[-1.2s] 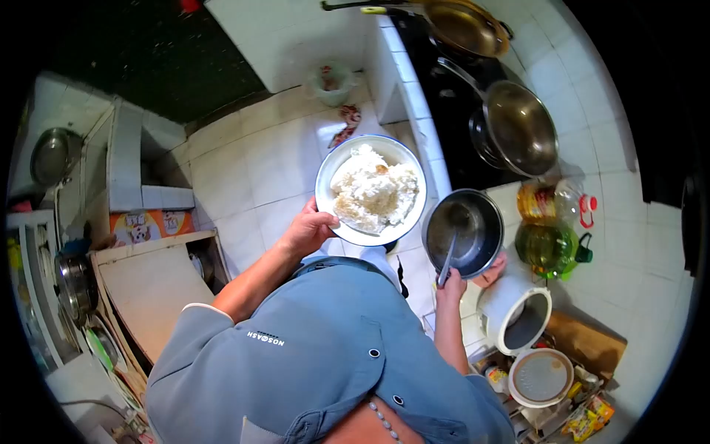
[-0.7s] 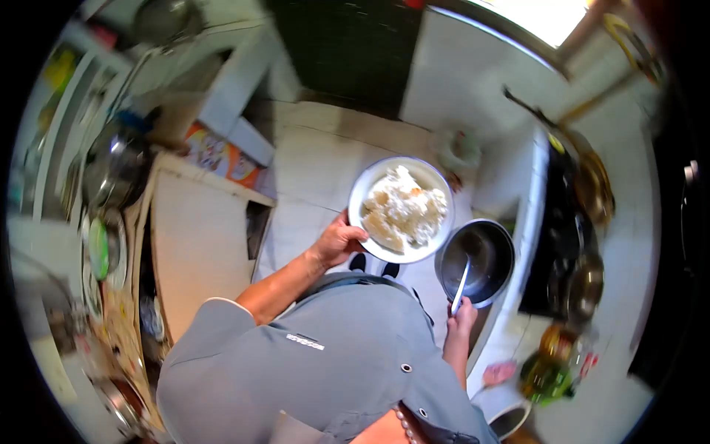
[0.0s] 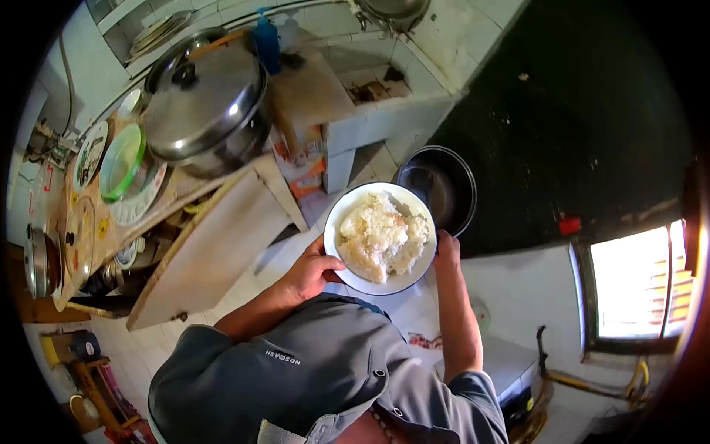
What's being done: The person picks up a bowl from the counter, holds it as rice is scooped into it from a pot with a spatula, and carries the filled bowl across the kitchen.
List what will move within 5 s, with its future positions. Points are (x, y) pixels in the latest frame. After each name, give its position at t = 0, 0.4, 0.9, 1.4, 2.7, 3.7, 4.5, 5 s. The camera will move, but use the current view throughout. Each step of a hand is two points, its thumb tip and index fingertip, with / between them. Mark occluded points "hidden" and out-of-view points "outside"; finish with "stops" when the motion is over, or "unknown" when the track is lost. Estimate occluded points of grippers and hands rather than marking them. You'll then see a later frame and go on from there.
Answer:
white bowl of rice: (380, 239) (366, 133) (383, 74) (385, 68) (378, 65) (398, 66) (380, 93) (322, 203)
dark rice cooker inner pot: (437, 191) (410, 83) (405, 62) (412, 81) (419, 23) stops
metal rice spatula: (418, 244) (419, 119) (405, 95) (416, 112) (427, 73) (427, 73) hidden hidden
metal faucet handle: hidden (398, 36) (398, 36) (398, 36) (428, 30) (420, 17) outside hidden
left hand: (339, 266)/(342, 231) (337, 158)/(333, 141) (386, 82)/(361, 82) (396, 70)/(370, 76) (380, 78)/(357, 79) (408, 85)/(381, 83) (401, 124)/(360, 122) (380, 237)/(328, 253)
right hand: (436, 229)/(434, 228) (425, 117)/(420, 119) (412, 89)/(408, 92) (423, 105)/(420, 109) (438, 21)/(440, 22) (426, 24)/(429, 24) (413, 71)/(391, 76) (323, 147)/(269, 113)

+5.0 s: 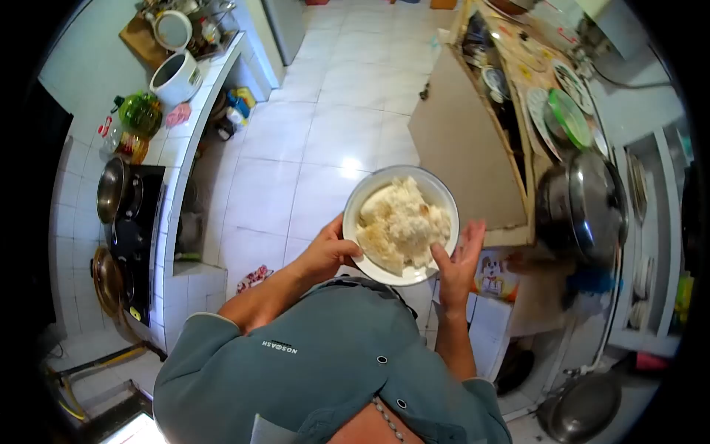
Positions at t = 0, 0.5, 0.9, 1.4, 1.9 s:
white bowl of rice: (401, 225) (337, 88) (310, 31) outside outside
left hand: (361, 249)/(368, 213) (313, 110)/(307, 94) (293, 44)/(288, 40) outside outside
right hand: (435, 244)/(479, 220) (356, 68)/(387, 39) outside/(348, 1) outside outside

